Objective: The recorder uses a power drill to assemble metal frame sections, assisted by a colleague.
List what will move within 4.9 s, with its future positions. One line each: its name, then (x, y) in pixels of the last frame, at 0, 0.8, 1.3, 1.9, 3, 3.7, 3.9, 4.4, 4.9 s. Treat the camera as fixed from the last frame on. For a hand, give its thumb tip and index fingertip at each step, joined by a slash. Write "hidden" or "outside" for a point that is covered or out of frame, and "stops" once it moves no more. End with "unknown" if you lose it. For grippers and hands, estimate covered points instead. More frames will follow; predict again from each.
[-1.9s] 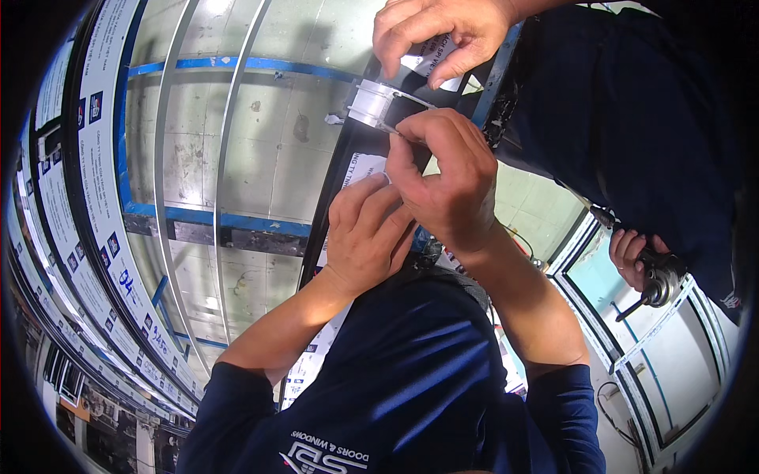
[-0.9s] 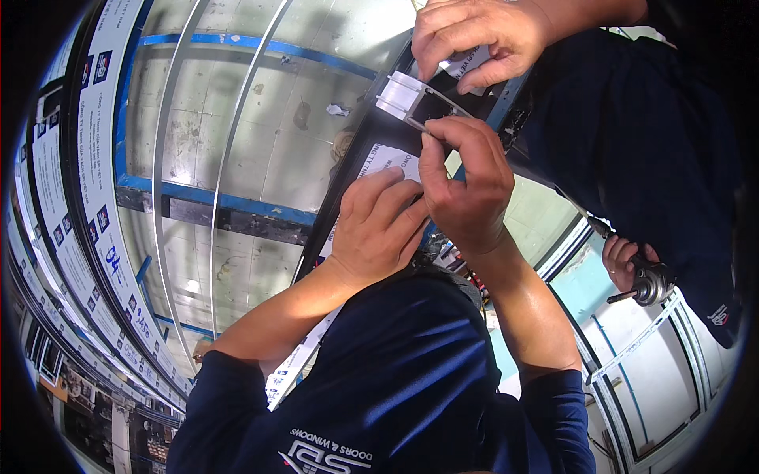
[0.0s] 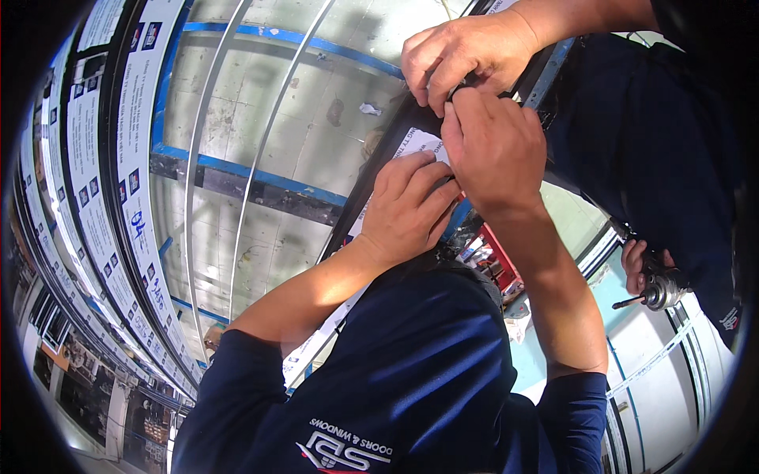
left hand: (451, 204)/(458, 184) (437, 179)/(452, 163) (388, 195)/(395, 176) (375, 182)/(365, 155) (370, 178)/(365, 151) (370, 178)/(365, 152) (372, 181)/(362, 156) (384, 208)/(378, 186) (396, 226)/(396, 204)
right hand: (456, 108)/(461, 112) (480, 277)/(488, 270) (481, 322)/(483, 320) (456, 337)/(456, 335) (455, 340)/(455, 338) (454, 338)/(454, 337) (459, 335)/(459, 333) (490, 307)/(490, 305) (511, 293)/(511, 292)

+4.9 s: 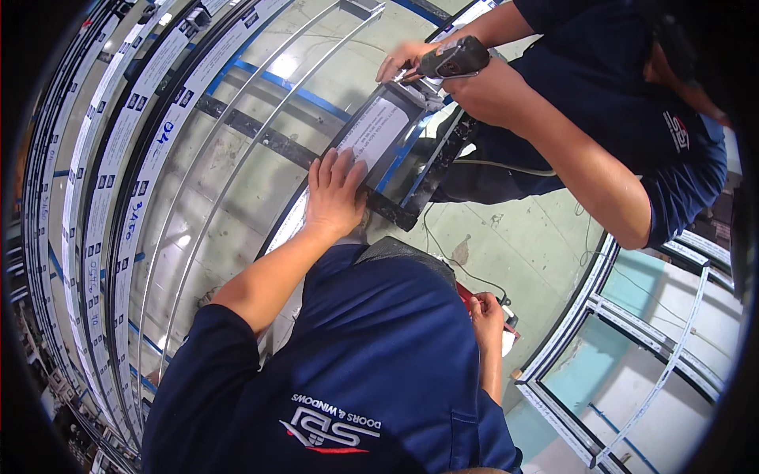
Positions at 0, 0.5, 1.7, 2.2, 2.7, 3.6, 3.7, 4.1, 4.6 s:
left hand: (361, 195)/(363, 163) (361, 198)/(364, 165) (360, 196)/(364, 167) (356, 198)/(360, 165) (354, 198)/(358, 163) (355, 197)/(357, 163) (355, 198)/(357, 164) (354, 198)/(357, 163) (340, 176)/(344, 142)
right hand: (473, 297)/(473, 299) (482, 283)/(482, 286) (476, 284)/(477, 286) (472, 282)/(474, 283) (461, 295)/(463, 297) (459, 295)/(462, 297) (459, 297)/(461, 299) (459, 295)/(462, 296) (442, 301)/(444, 303)

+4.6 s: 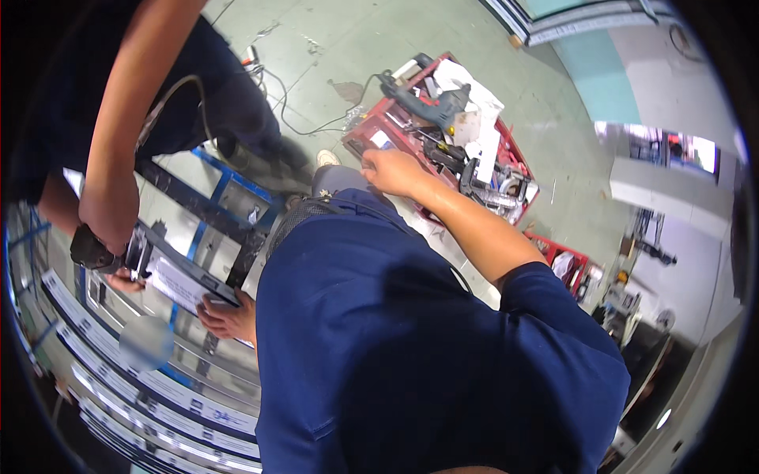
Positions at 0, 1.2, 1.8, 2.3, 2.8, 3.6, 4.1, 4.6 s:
short flat profile piece with white printed film: (487, 154) (381, 127) (173, 275) (163, 280) (166, 277) stops
left hand: (232, 288)/(200, 297) (251, 226)/(215, 217) (160, 290)/(161, 285) (175, 288)/(172, 283) (175, 285)/(175, 281) (178, 269)/(185, 265) stops
right hand: (362, 174)/(368, 167) (428, 112)/(423, 102) (189, 243)/(191, 225) (174, 244)/(181, 234) (187, 260)/(183, 230) (182, 250)/(181, 233) (182, 247)/(183, 224) (185, 246)/(188, 227)

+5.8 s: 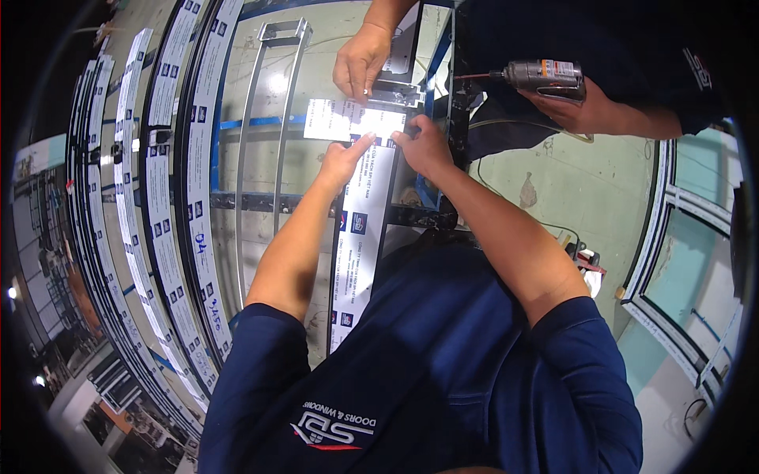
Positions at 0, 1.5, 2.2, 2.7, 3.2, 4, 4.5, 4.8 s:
right hand: (391, 135)/(409, 128) (403, 130)/(418, 123) stops

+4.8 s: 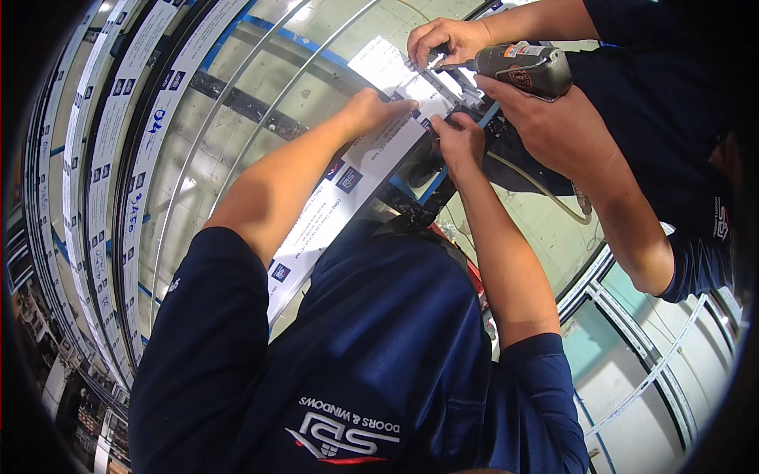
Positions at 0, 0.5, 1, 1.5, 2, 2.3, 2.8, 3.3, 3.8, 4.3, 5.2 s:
left hand: (414, 106)/(389, 113) (416, 106)/(392, 112) (415, 106)/(392, 113) (414, 106)/(392, 111) (414, 105)/(401, 108) stops

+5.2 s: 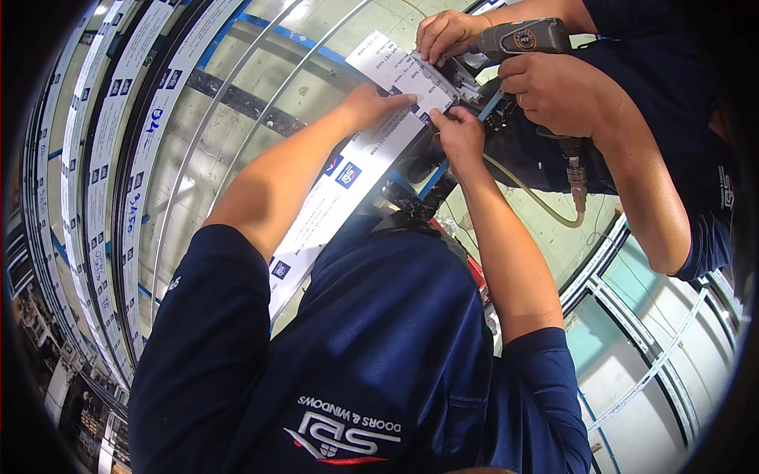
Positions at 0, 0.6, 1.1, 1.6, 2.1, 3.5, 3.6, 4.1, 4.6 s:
short flat profile piece with white printed film: (397, 75) (396, 75) (395, 75) (395, 76) (396, 76) (396, 76) (396, 76) (397, 77) (382, 73)
right hand: (429, 111)/(438, 113) (425, 111)/(436, 114) (426, 110)/(436, 113) (425, 110)/(435, 113) (425, 109)/(437, 112) (425, 109)/(435, 113) (425, 109)/(435, 113) (424, 109)/(432, 111) (428, 157)/(443, 143)

